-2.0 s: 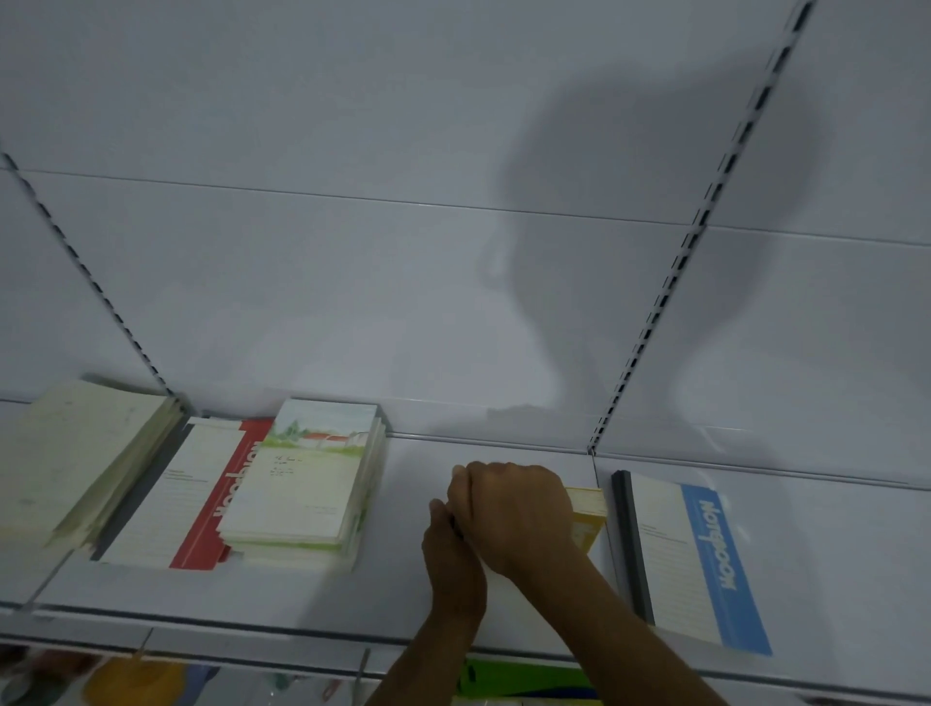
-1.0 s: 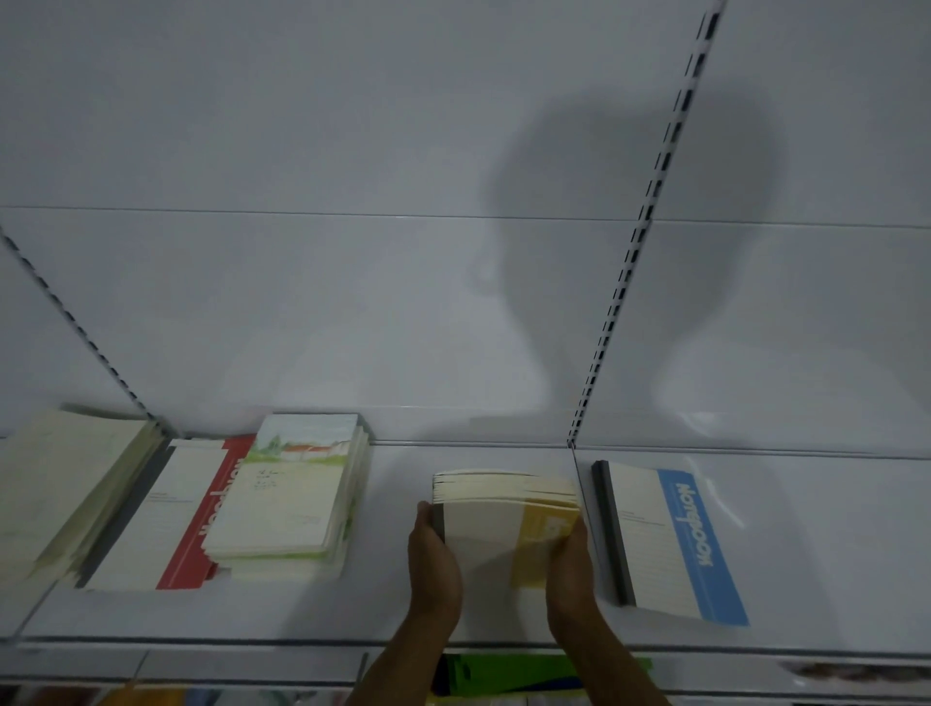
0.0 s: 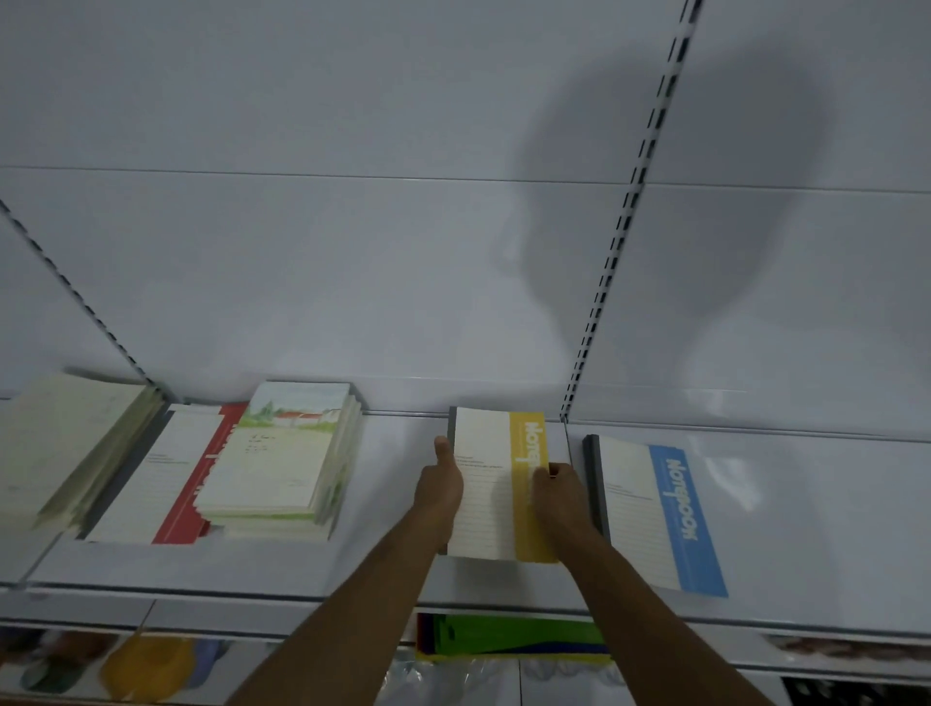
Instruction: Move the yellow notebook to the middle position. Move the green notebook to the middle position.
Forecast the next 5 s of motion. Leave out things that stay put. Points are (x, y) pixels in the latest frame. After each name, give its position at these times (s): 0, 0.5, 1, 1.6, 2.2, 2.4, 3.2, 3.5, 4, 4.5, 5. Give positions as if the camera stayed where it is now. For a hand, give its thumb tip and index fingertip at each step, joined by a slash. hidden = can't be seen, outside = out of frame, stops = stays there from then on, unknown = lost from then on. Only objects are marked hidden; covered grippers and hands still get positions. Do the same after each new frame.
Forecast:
stack of green landscape-cover notebooks: (281, 454) (281, 454) (281, 454) (296, 456) (307, 451) (306, 453) (333, 426) (339, 457) (337, 451) (339, 451) (350, 449)
left hand: (439, 435)/(461, 476) (491, 461)/(464, 468) (491, 460)/(455, 457) (242, 420)/(217, 422) (273, 421)/(271, 428) (276, 412)/(270, 424) (295, 427)/(284, 386) (291, 491)/(295, 416) (239, 421)/(288, 399) (259, 395)/(292, 378) (273, 395)/(307, 385)
right hand: (542, 468)/(531, 477) (551, 476)/(542, 479) (512, 458)/(564, 444) (331, 442)/(336, 458) (320, 429)/(338, 454) (320, 432)/(329, 457) (329, 401)/(375, 392) (323, 476)/(381, 420) (352, 431)/(365, 410) (374, 412)/(352, 408) (381, 417)/(362, 421)

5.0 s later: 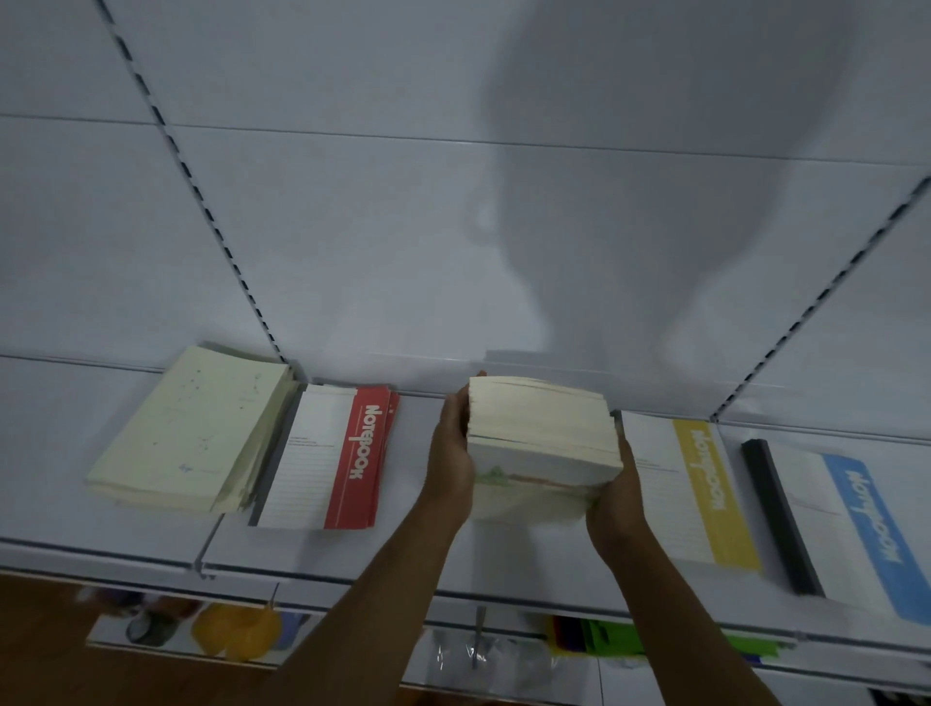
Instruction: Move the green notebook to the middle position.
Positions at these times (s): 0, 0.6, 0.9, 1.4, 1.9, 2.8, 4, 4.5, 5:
stack of green landscape-cover notebooks: (538, 447) (541, 451) (539, 447) (538, 449) (537, 453) (536, 448) (523, 464) stops
left hand: (469, 388)/(492, 377) (437, 399)/(497, 400) (463, 403)/(498, 407) (469, 409)/(496, 412) (460, 418)/(503, 424) (513, 497)/(482, 411) (500, 419)/(489, 446) (498, 421)/(478, 440) (327, 409)/(297, 404)
right hand: (602, 420)/(569, 421) (608, 417)/(576, 423) (598, 429)/(575, 419) (592, 431)/(570, 421) (573, 454)/(562, 441) (592, 432)/(566, 424) (556, 431)/(565, 464) (554, 439)/(555, 461) (390, 407)/(394, 398)

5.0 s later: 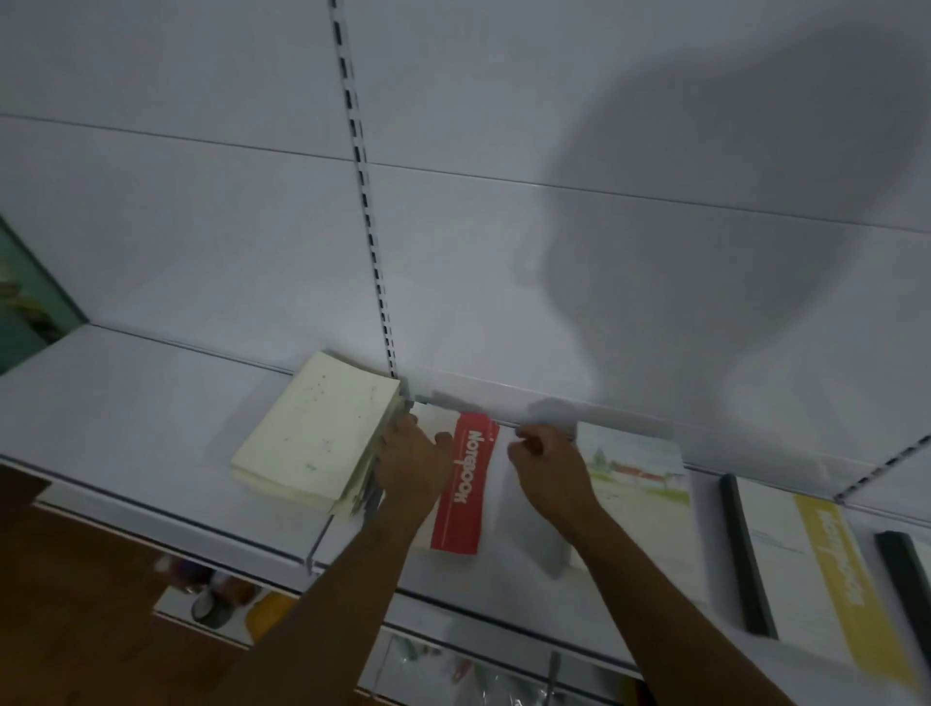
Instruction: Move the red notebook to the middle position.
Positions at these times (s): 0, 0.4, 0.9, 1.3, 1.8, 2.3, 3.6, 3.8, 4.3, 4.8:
stack of red-striped notebooks: (444, 477) (431, 477) (450, 502) (463, 463) (468, 450) (470, 454) (474, 462) (476, 465) (472, 457) (469, 487)
left hand: (442, 432)/(412, 423) (431, 461)/(397, 446) (444, 465)/(401, 463) (446, 409)/(422, 420) (405, 400)/(444, 395) (415, 386)/(454, 402) (404, 402)/(446, 402) (405, 407)/(444, 416) (399, 420)/(443, 428) (419, 471)/(424, 478)
right hand: (511, 440)/(512, 431) (454, 465)/(460, 468) (470, 485)/(465, 497) (500, 435)/(501, 445) (539, 443)/(498, 445) (547, 435)/(499, 430) (546, 452)/(507, 449) (533, 466)/(505, 467) (547, 438)/(502, 454) (499, 470)/(503, 487)

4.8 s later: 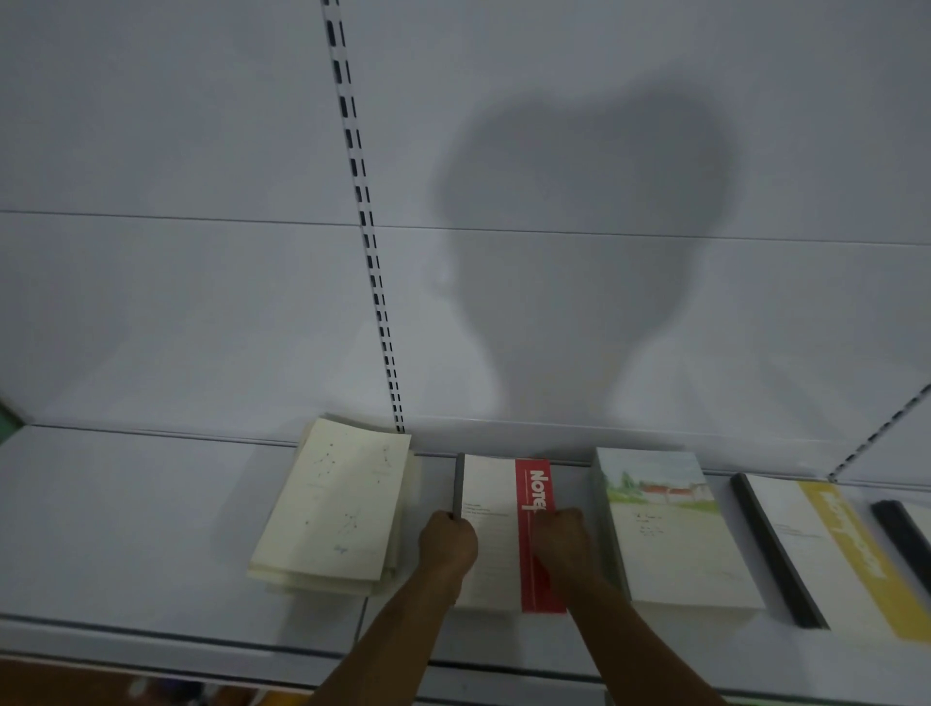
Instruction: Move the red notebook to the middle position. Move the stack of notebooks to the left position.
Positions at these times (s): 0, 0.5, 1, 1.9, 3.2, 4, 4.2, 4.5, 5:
stack of cream speckled notebooks: (335, 504) (335, 504) (344, 503) (335, 559) (306, 519) (321, 501) (326, 493) (327, 506) (319, 507)
left hand: (455, 527)/(459, 533) (494, 508)/(446, 484) (309, 444)/(277, 444) (313, 527)/(320, 525) (216, 532)/(271, 466) (241, 446)/(291, 449) (249, 434)/(283, 440) (233, 448)/(278, 447) (203, 472)/(261, 454)
right hand: (536, 510)/(540, 527) (524, 509)/(568, 515) (381, 470)/(415, 476) (339, 519)/(357, 521) (277, 558)/(338, 507) (381, 482)/(362, 465) (385, 484)/(363, 468) (377, 499)/(352, 488) (367, 479)/(345, 472)

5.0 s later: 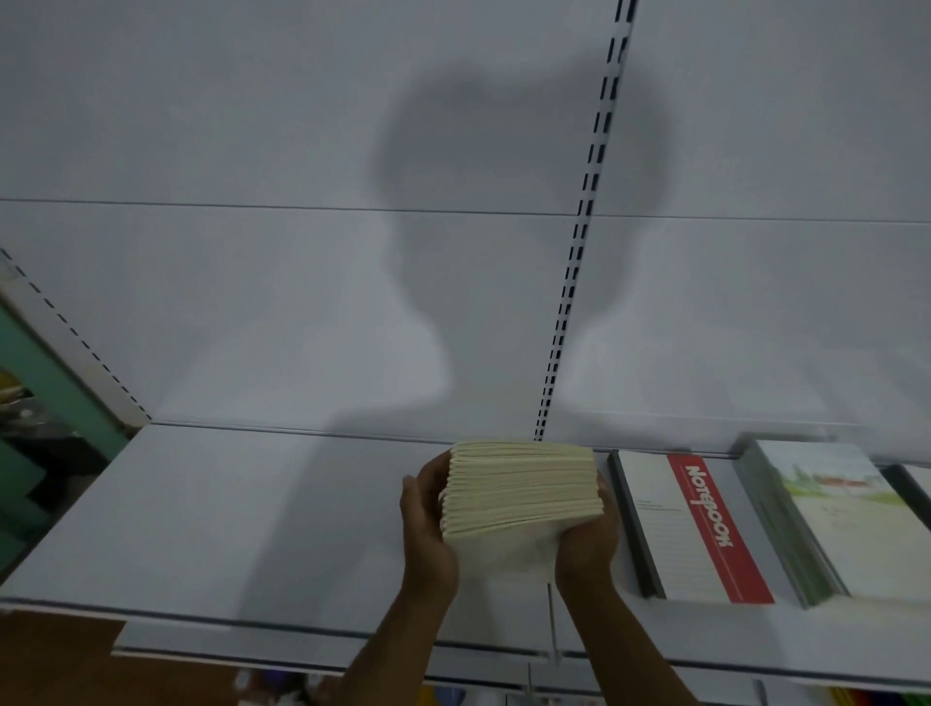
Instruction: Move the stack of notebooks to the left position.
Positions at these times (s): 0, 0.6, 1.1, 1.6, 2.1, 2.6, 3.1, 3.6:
stack of cream speckled notebooks: (519, 507) (520, 490) (518, 486) (519, 495) (518, 494) (520, 545) (523, 513) (517, 509)
left hand: (414, 473)/(464, 453) (407, 441)/(466, 424) (452, 446)/(484, 450) (447, 463)/(474, 447) (497, 521)/(466, 451) (488, 483)/(469, 514) (486, 454)/(483, 492) (477, 452)/(459, 449)
right hand: (568, 477)/(554, 471) (575, 465)/(556, 459) (580, 478)/(556, 467) (568, 468)/(556, 471) (594, 437)/(556, 444) (575, 460)/(536, 494) (550, 481)/(549, 496) (537, 478)/(559, 469)

